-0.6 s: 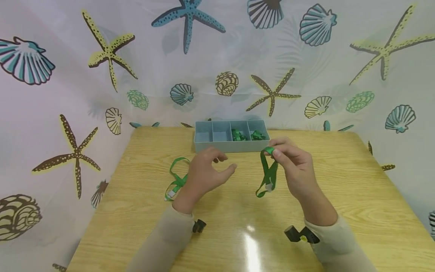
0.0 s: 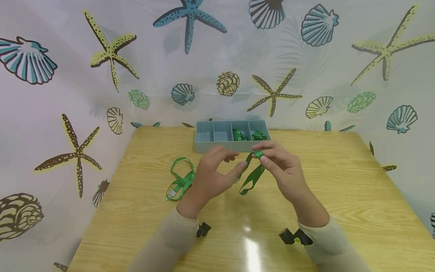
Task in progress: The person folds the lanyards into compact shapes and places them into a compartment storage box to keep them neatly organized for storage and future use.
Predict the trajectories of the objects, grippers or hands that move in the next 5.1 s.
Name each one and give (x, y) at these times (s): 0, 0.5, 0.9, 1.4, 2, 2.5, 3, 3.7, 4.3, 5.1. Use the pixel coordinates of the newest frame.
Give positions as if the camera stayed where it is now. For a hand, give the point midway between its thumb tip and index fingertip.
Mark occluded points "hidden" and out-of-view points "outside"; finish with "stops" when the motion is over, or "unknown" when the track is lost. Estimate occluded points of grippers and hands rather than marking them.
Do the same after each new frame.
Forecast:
green lanyard with white clip: (253, 172) (255, 176) (252, 177) (252, 177) (255, 173) (252, 175) (254, 173) (255, 174) (256, 171) (258, 162)
left hand: (242, 160) (247, 167) (247, 167) (246, 170) (252, 171) (253, 174) (253, 176) (256, 178) (256, 179) (251, 166)
right hand: (257, 157) (254, 159) (253, 161) (254, 162) (255, 159) (250, 161) (251, 159) (252, 159) (255, 158) (269, 159)

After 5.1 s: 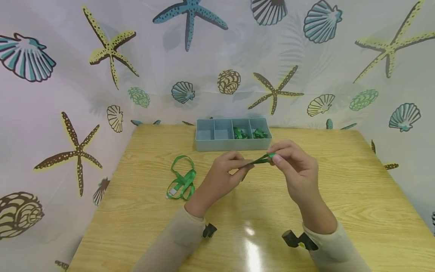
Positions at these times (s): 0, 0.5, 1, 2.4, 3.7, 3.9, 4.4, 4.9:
green lanyard with white clip: (260, 161) (256, 163) (258, 177) (248, 176) (252, 169) (253, 170) (253, 173) (256, 177)
right hand: (271, 158) (274, 167) (260, 165) (249, 183) (251, 175) (252, 176) (251, 178) (254, 173)

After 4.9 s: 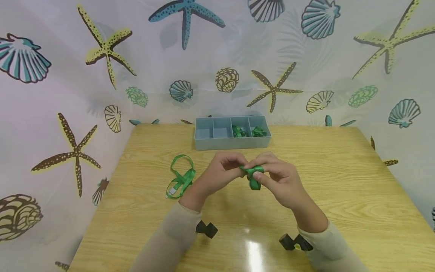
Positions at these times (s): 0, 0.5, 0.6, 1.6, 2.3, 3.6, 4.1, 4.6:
green lanyard with white clip: (254, 176) (263, 173) (263, 173) (271, 160) (269, 161) stops
left hand: (249, 169) (254, 171) (254, 171) (237, 154) (226, 138) (214, 131) stops
right hand: (252, 172) (260, 169) (262, 165) (269, 154) (266, 156) (266, 159) stops

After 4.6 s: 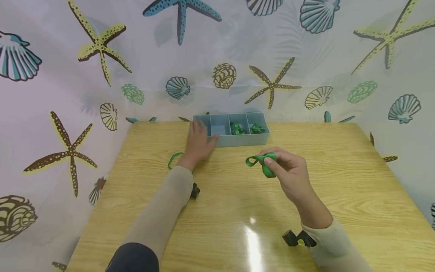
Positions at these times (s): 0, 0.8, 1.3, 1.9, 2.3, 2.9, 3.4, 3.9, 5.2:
green lanyard with white clip: (265, 162) (262, 160) (259, 149) (254, 133) (244, 127) (223, 122) (223, 126) stops
right hand: (262, 159) (260, 157) (257, 146) (251, 129) (242, 124) (225, 129) (227, 133) (225, 132) (220, 129)

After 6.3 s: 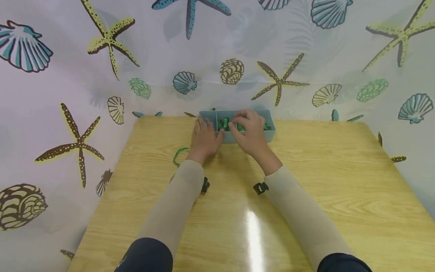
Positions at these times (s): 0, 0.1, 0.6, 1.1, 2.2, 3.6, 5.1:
green lanyard with white clip: (177, 156) (177, 156) (177, 156) (177, 156) (177, 156) (191, 170) (226, 188)
left hand: (217, 124) (217, 124) (216, 122) (205, 121) (187, 160) (182, 173) (230, 157)
right hand: (231, 125) (232, 126) (241, 135) (243, 139) (248, 141) (247, 144) (231, 153)

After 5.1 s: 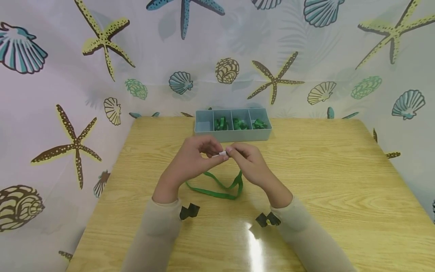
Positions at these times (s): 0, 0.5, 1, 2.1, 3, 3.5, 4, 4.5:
green lanyard with white clip: (223, 187) (241, 168) (253, 149) (251, 145) (266, 144) (263, 147) (257, 144) (251, 148)
left hand: (226, 155) (220, 149) (211, 144) (198, 139) (245, 152) (255, 154) (244, 143) (242, 136)
right hand: (227, 152) (245, 146) (261, 143) (279, 145) (273, 137) (264, 138) (266, 138) (256, 146)

